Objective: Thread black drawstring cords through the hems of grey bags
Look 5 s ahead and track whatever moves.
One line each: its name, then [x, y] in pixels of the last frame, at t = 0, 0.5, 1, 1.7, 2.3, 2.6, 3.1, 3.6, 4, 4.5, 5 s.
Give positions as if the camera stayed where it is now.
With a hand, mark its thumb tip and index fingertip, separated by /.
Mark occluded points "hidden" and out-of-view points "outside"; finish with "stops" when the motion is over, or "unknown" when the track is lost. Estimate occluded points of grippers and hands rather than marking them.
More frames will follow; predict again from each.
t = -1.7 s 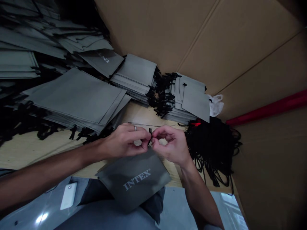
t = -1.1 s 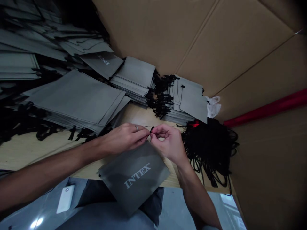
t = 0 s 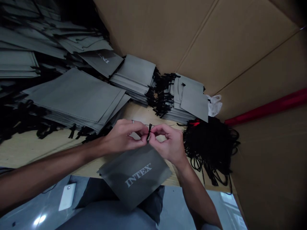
grey INTEX bag with black drawstring: [136, 174] [135, 175] [136, 173] [139, 170] [138, 169] [138, 169] [137, 166] [137, 165] [137, 166] [138, 164] [142, 160]
left hand: [146, 135]/[148, 135] [147, 138]/[148, 137] [146, 135]/[146, 135] [147, 132]/[149, 131] [147, 134]/[147, 132] [148, 135]/[148, 132] [147, 132]/[150, 131] [147, 132]/[148, 131] [145, 132]/[149, 132] [150, 134]/[150, 128] [152, 132]/[151, 136]
right hand: [151, 135]/[150, 133] [149, 136]/[152, 134] [150, 133]/[150, 132] [153, 131]/[153, 129] [153, 133]/[151, 133] [153, 133]/[153, 132] [154, 130]/[154, 129] [155, 132]/[155, 131] [155, 132]/[152, 131] [156, 129]/[156, 129] [151, 129]/[155, 125]

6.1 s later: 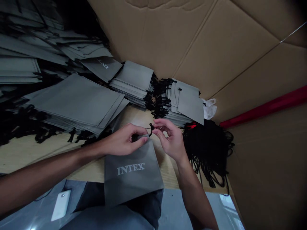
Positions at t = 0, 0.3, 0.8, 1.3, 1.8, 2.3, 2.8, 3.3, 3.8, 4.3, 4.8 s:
grey INTEX bag with black drawstring: [132, 169] [132, 169] [132, 171] [131, 169] [124, 174] [121, 174] [125, 172] [131, 170] [125, 163] [122, 176] [116, 184]
left hand: [149, 139]/[145, 144] [150, 137]/[151, 137] [151, 133]/[152, 129] [150, 135]/[146, 142] [150, 145]/[143, 154] [149, 140]/[143, 148] [146, 141]/[146, 142] [147, 133]/[146, 131] [143, 135]/[140, 138] [145, 137]/[141, 145] [142, 140]/[133, 150]
right hand: [152, 131]/[153, 122] [152, 132]/[152, 124] [150, 133]/[153, 130] [149, 135]/[151, 129] [152, 146]/[154, 143] [149, 146]/[149, 134] [148, 139]/[150, 137] [148, 138]/[146, 135] [145, 136]/[146, 138] [147, 136]/[151, 144] [147, 136]/[150, 146]

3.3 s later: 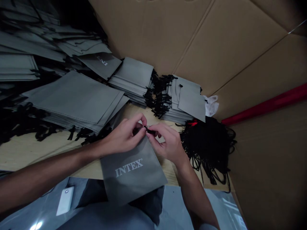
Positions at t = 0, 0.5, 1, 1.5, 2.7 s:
grey INTEX bag with black drawstring: [131, 167] [125, 161] [122, 173] [116, 182] [162, 146]
left hand: [147, 131]/[146, 129] [143, 132]/[140, 135] [145, 134]/[141, 143] [142, 137]/[133, 147] [152, 128]/[148, 130]
right hand: [149, 135]/[147, 132] [146, 134]/[146, 136] [147, 134]/[151, 141] [147, 133]/[150, 143] [166, 124]/[160, 117]

